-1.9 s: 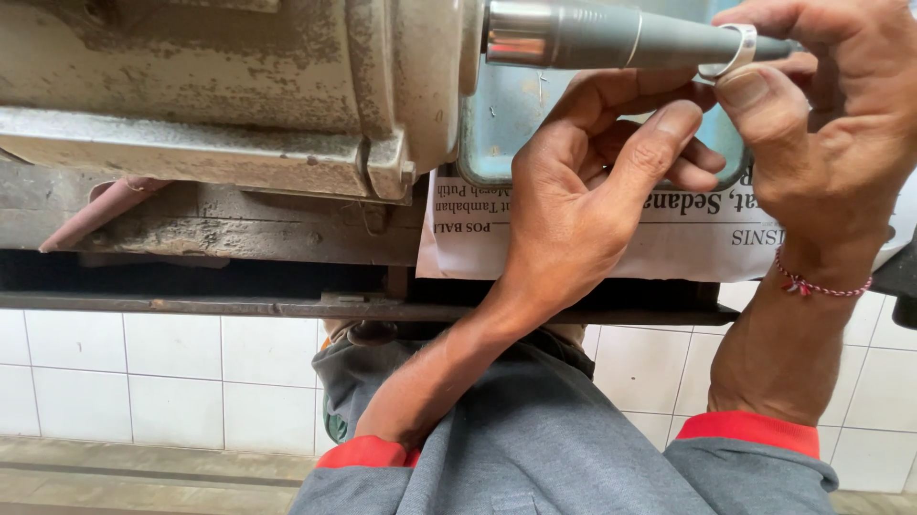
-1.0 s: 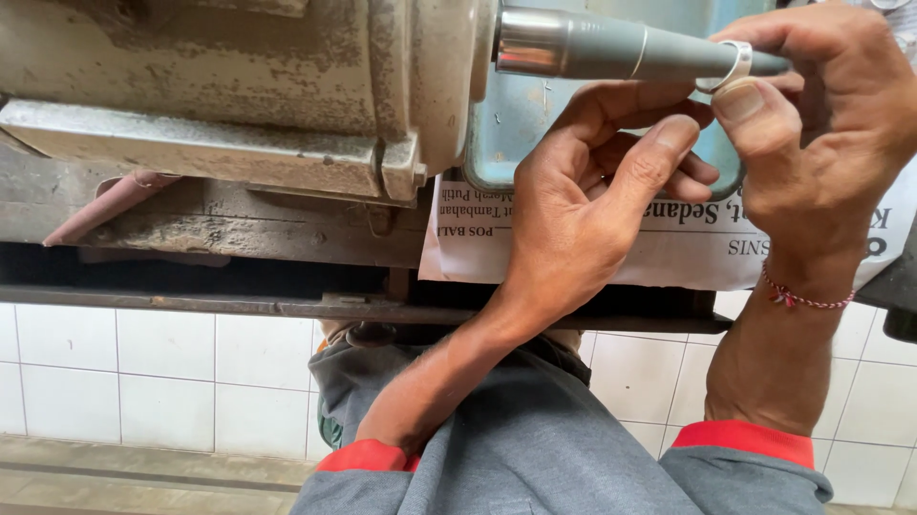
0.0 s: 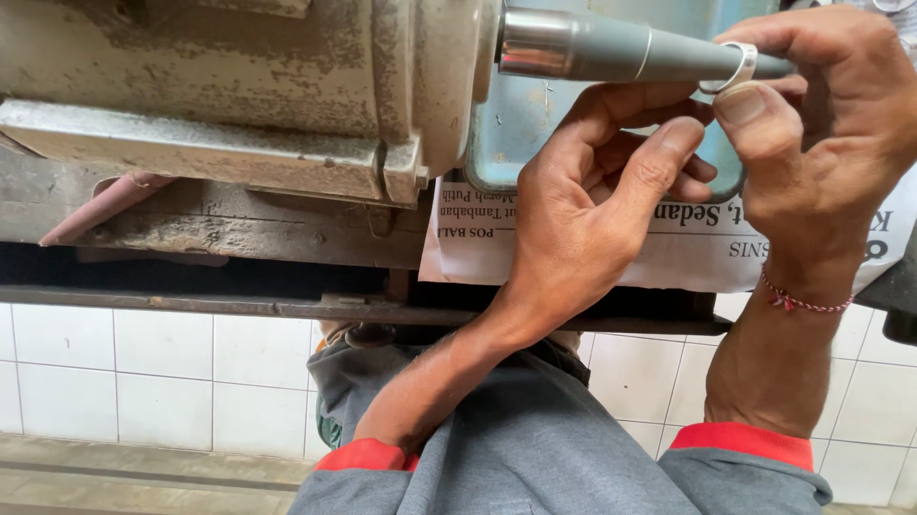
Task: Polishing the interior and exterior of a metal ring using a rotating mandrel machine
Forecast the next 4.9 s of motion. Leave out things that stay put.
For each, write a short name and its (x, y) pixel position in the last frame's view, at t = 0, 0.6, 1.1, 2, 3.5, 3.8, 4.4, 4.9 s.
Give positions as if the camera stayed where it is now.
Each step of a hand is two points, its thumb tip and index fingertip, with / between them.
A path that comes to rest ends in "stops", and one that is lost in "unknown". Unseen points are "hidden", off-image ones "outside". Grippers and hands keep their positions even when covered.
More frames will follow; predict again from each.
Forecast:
silver metal ring: (732, 67) (728, 66) (726, 63) (728, 68) (761, 67) (867, 57) (763, 139) (743, 147)
left hand: (684, 133)/(689, 97) (680, 133)/(686, 96) (677, 133)/(681, 99) (676, 137)/(681, 103) (693, 148)/(702, 106) (715, 169)/(725, 136) (732, 181)/(728, 154) (710, 154)/(715, 123)
right hand: (740, 71)/(740, 45) (734, 68)/(734, 50) (732, 71)/(730, 55) (736, 76)/(736, 58) (770, 83)/(764, 59) (868, 106)/(819, 79) (751, 159)/(779, 157) (775, 154)/(804, 150)

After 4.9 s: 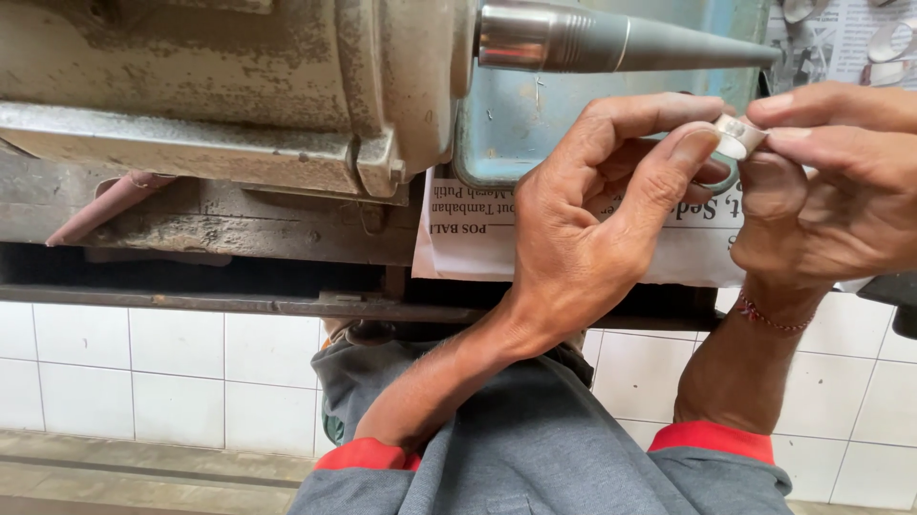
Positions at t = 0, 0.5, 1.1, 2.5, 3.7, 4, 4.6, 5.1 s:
silver metal ring: (736, 137) (753, 129) (758, 120) (793, 117) (773, 115) (775, 120) (756, 133) (740, 134)
left hand: (699, 144)/(706, 113) (736, 174)/(723, 113) (742, 166)/(721, 116) (749, 135)/(746, 152) (731, 126)/(711, 159) (731, 133)/(731, 149) (713, 142)/(745, 106) (712, 147)/(734, 98)
right hand: (771, 144)/(800, 140) (797, 147)/(767, 126) (800, 139)/(787, 116) (831, 122)/(804, 112) (826, 131)/(795, 111) (814, 129)/(807, 105) (781, 142)/(791, 121) (750, 143)/(793, 106)

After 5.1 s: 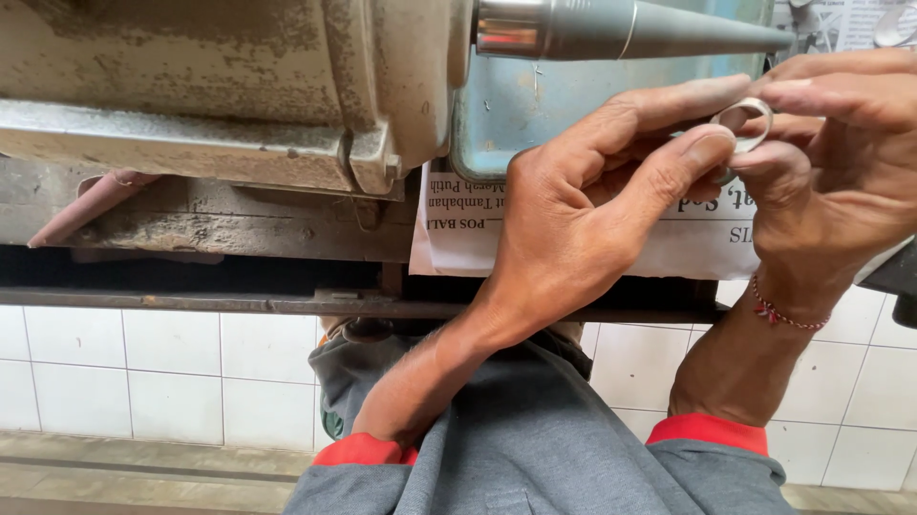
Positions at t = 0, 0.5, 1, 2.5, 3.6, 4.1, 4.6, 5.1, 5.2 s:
silver metal ring: (742, 126) (745, 143) (813, 76) (736, 41) (736, 38) (743, 44) stops
left hand: (714, 140)/(736, 89) (717, 146)/(724, 128) (695, 140)/(706, 131) (687, 154)/(702, 147) stops
right hand: (752, 135)/(796, 96) (736, 173)/(769, 105) (773, 79)/(853, 45) (696, 61)/(768, 11) (697, 54)/(757, 12) (715, 58)/(765, 11) (711, 58)/(762, 13) stops

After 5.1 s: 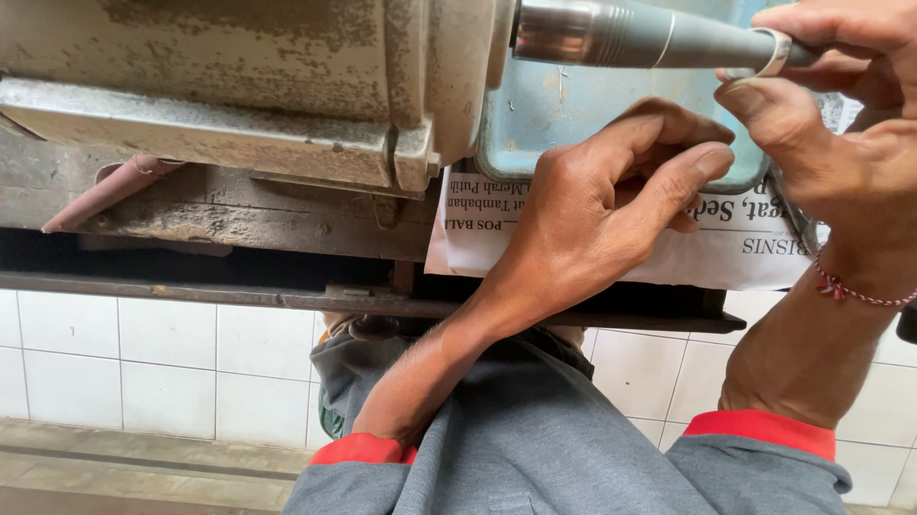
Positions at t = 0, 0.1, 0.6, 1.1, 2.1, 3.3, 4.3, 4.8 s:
silver metal ring: (767, 53) (768, 53) (763, 54) (760, 54) (766, 57) (802, 52) (785, 169) (777, 123)
left hand: (717, 159)/(731, 150) (717, 159)/(730, 153) (719, 160)/(733, 150) (715, 158)/(728, 152) (715, 157)/(729, 147) (715, 157)/(731, 151) (739, 164)/(761, 131) (716, 155)/(749, 115)
right hand: (730, 67)/(793, 23) (728, 66)/(787, 20) (721, 67)/(778, 26) (724, 61)/(763, 32) (726, 73)/(777, 26) (770, 66)/(792, 35) (804, 173)/(798, 111) (805, 138)/(819, 114)

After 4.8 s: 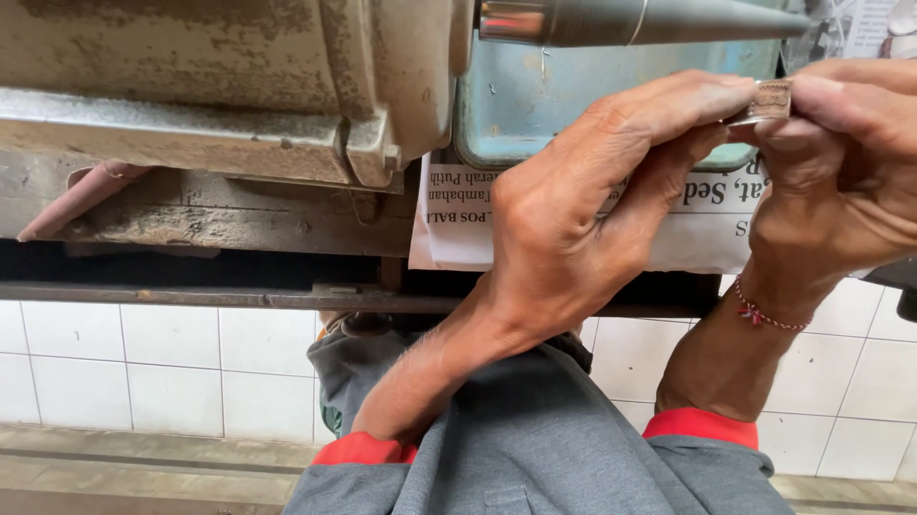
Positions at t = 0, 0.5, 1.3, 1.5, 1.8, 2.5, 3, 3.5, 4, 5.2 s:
silver metal ring: (767, 103) (782, 101) (761, 107) (763, 109) (755, 119) (746, 115) (748, 108) (762, 120) (759, 118) (823, 32)
left hand: (703, 139)/(735, 96) (722, 149)/(739, 104) (698, 141)/(737, 100) (704, 141)/(737, 105) (694, 144)/(735, 109) (719, 158)/(729, 107) (723, 153)/(722, 89) (727, 154)/(735, 100) (713, 149)/(734, 103) (703, 142)/(723, 111)
right hand: (798, 118)/(813, 92) (797, 97)/(814, 95) (768, 101)/(803, 95) (772, 106)/(798, 98) (767, 103)/(799, 116) (759, 110)/(784, 109) (789, 115)/(781, 102) (798, 142)/(785, 92) (775, 130)/(798, 100) (802, 46)/(826, 24)

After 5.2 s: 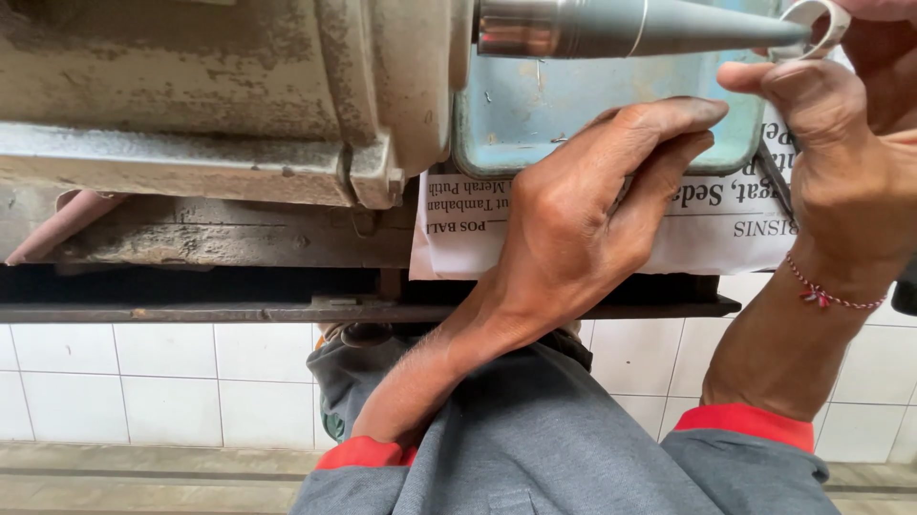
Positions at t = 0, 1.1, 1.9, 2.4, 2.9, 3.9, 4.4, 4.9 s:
silver metal ring: (811, 30) (749, 32) (750, 33) (744, 37) (745, 34) stops
left hand: (696, 145)/(716, 114) (686, 153)/(699, 124) stops
right hand: (790, 45)/(813, 22) (715, 34)/(775, 15) (717, 43)/(764, 20) (726, 51)/(768, 12) (725, 48)/(768, 12) (732, 45)/(768, 7) (700, 67)/outside (731, 49)/(776, 4)

